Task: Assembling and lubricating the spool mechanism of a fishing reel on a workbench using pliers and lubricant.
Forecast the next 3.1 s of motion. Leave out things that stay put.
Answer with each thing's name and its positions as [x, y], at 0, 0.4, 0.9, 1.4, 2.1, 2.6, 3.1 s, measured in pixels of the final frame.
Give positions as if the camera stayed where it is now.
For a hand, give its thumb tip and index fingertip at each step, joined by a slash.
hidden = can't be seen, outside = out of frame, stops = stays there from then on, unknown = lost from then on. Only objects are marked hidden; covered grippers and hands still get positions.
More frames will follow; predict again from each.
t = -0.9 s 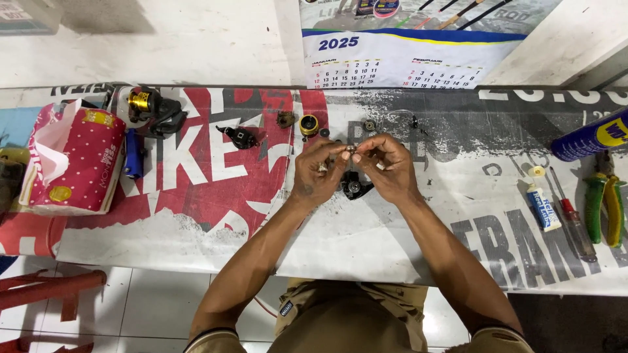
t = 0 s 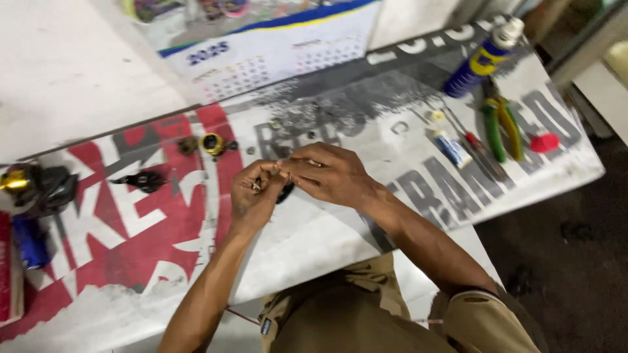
small metal reel shaft part: [271, 175] [351, 167] [368, 166] [366, 170] [340, 176] [291, 172] [243, 163]
white and blue reel grease tube: [450, 149] [450, 149] [450, 149] [449, 137] [442, 125] stops
left hand: [284, 172]/[283, 171] [366, 163]/[365, 161] [382, 163]/[382, 166] [383, 170]/[380, 170] [355, 175]/[352, 172] [307, 168]/[302, 165] [254, 156]/[253, 161]
right hand: [291, 168]/[283, 171] [372, 165]/[365, 162] [389, 165]/[386, 156] [446, 136]/[450, 123] [441, 131]/[437, 114] [438, 134]/[442, 112] [431, 131]/[433, 111]

